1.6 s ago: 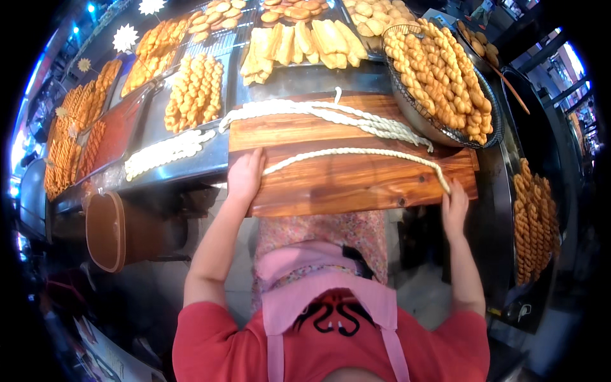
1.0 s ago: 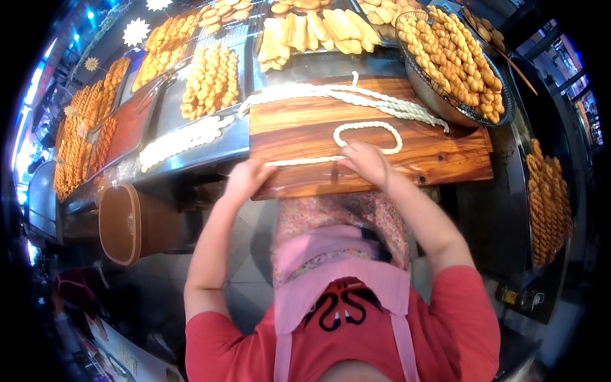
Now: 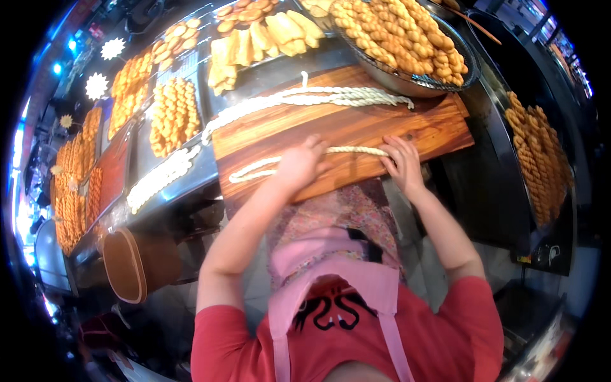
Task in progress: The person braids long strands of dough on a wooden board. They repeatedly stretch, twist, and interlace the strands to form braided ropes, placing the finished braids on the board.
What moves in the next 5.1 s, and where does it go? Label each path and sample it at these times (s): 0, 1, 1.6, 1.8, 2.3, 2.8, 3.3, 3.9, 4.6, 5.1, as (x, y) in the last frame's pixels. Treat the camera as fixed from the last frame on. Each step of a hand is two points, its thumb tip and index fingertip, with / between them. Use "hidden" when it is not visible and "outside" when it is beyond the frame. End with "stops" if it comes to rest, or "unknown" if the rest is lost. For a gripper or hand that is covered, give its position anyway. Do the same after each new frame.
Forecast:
twisted raw dough rope: (286, 159) (320, 149) (328, 111) (331, 110) (325, 116) (311, 115) (309, 169) (337, 133) (346, 140) (309, 140)
left hand: (325, 161)/(322, 143) (150, 177)/(145, 179) (237, 138)/(226, 126) (239, 170)/(234, 162) (249, 201)/(240, 179) (235, 180)/(233, 170) (192, 225)/(190, 227) (271, 123)/(256, 118) (275, 127)/(259, 118) (176, 196)/(169, 192)
right hand: (383, 156)/(385, 143) (427, 148)/(427, 140) (452, 123)/(459, 114) (438, 148)/(444, 136) (449, 137)/(451, 131) (425, 155)/(427, 142) (448, 142)/(449, 131) (415, 134)/(413, 123) (443, 134)/(445, 133) (428, 141)/(428, 129)

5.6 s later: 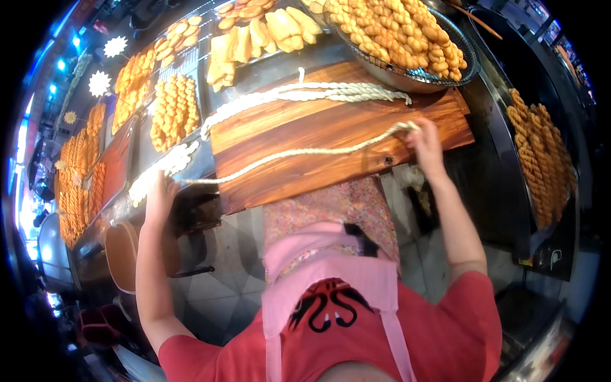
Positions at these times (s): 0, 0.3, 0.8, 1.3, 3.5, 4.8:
twisted raw dough rope: (296, 152) (277, 155) (262, 149) (294, 101) (288, 136) (289, 175)
left hand: (176, 185)/(166, 180) (179, 185)/(168, 182) (149, 166)/(141, 164) (169, 164)/(160, 168) (247, 193)/(234, 177) (168, 215)/(165, 219)
right hand: (407, 139)/(404, 127) (343, 162)/(339, 142) (413, 121)/(416, 122) (446, 108)/(447, 99) (454, 131)/(454, 125) (346, 174)/(339, 161)

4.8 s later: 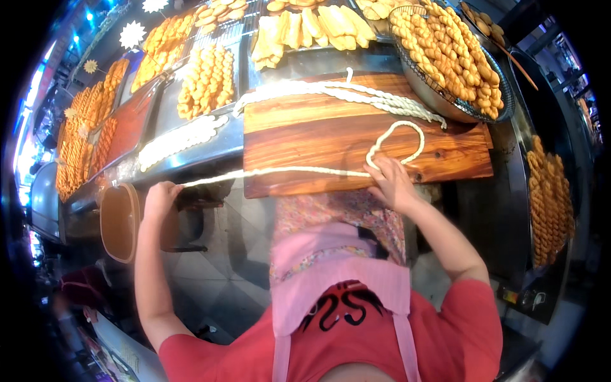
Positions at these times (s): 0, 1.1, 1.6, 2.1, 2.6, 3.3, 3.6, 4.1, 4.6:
twisted raw dough rope: (320, 171) (328, 145) (338, 151) (356, 116) (320, 109) (308, 140) (272, 143) (280, 119) (296, 113)
left hand: (180, 187)/(175, 191) (172, 36)/(183, 46) (295, 138)/(285, 136) (244, 103)/(234, 103) (96, 80)/(94, 80) (72, 148)/(70, 137) (67, 164)/(66, 153) (85, 195)/(80, 192) (81, 168)/(81, 166)
right hand: (374, 181)/(371, 167) (444, 167)/(445, 155) (437, 157)/(435, 155) (475, 136)/(477, 137) (453, 146)/(466, 139) (457, 149)/(461, 145) (447, 171)/(454, 159) (466, 169)/(469, 158) (477, 170)/(474, 171)

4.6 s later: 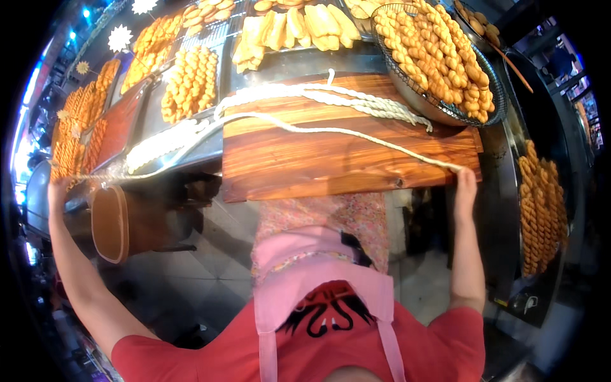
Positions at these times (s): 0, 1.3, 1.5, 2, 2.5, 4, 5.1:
twisted raw dough rope: (267, 118) (323, 152) (310, 157) (286, 106) (326, 171) (202, 161) (292, 162)
left hand: (67, 179)/(67, 178) (281, 140)/(280, 133) (249, 135)/(241, 131) (166, 65)/(156, 67) (227, 160)/(219, 158) (149, 210)/(147, 205) (243, 185)/(241, 172)
right hand: (462, 170)/(459, 170) (345, 167)/(347, 163) (366, 164)/(372, 162) (379, 171)/(383, 166) (432, 175)/(434, 170) (261, 125)/(262, 121) (311, 152)/(305, 145)

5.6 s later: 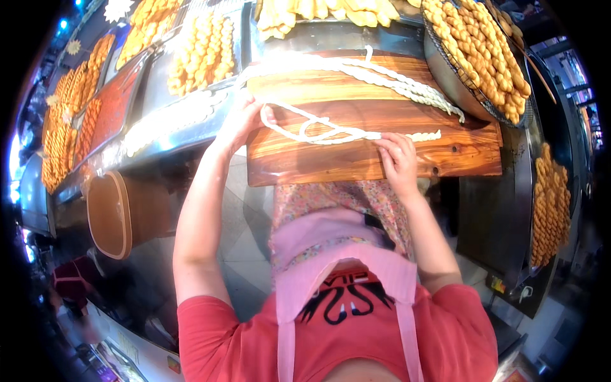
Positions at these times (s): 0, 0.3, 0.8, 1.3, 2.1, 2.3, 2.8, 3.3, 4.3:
twisted raw dough rope: (353, 133) (347, 125) (357, 128) (379, 132) (341, 132) (342, 132) (345, 133) (313, 130) (307, 122)
left hand: (264, 97)/(270, 99) (254, 104)/(259, 94) (261, 126)/(258, 120) (260, 98)/(259, 86) (262, 125)/(261, 110) (257, 130)/(256, 111) (259, 132)/(252, 119) (210, 107)/(204, 96) (230, 153)/(225, 136)
right hand: (383, 148)/(381, 142) (377, 148)/(376, 137) (312, 152)/(311, 137) (319, 116)/(313, 108) (266, 130)/(267, 123) (277, 123)/(274, 114) (260, 129)/(263, 123) (330, 141)/(326, 135) (382, 116)/(384, 91)

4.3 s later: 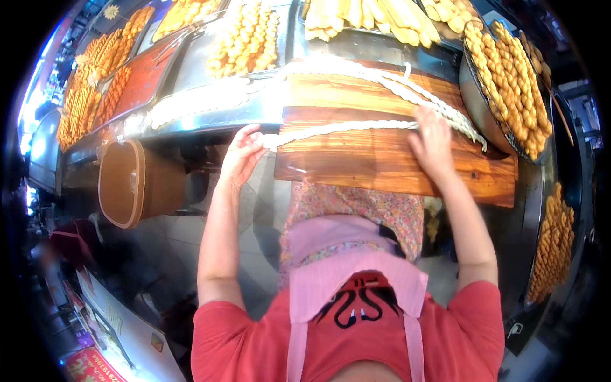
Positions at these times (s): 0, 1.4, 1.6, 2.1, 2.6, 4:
twisted raw dough rope: (341, 126) (205, 112) (202, 111) (210, 115) stops
twisted raw dough rope: hidden hidden hidden hidden (379, 83) (397, 157)
left hand: (259, 143)/(256, 125) (156, 130)/(156, 127) (160, 134)/(160, 131) (169, 139)/(167, 132) (282, 78)/(271, 83) (260, 93)/(261, 83)
right hand: (411, 132)/(416, 109) (269, 116)/(255, 111) (267, 116)/(256, 113) (267, 118)/(262, 113) (322, 164)/(318, 154) (490, 164)/(494, 158)

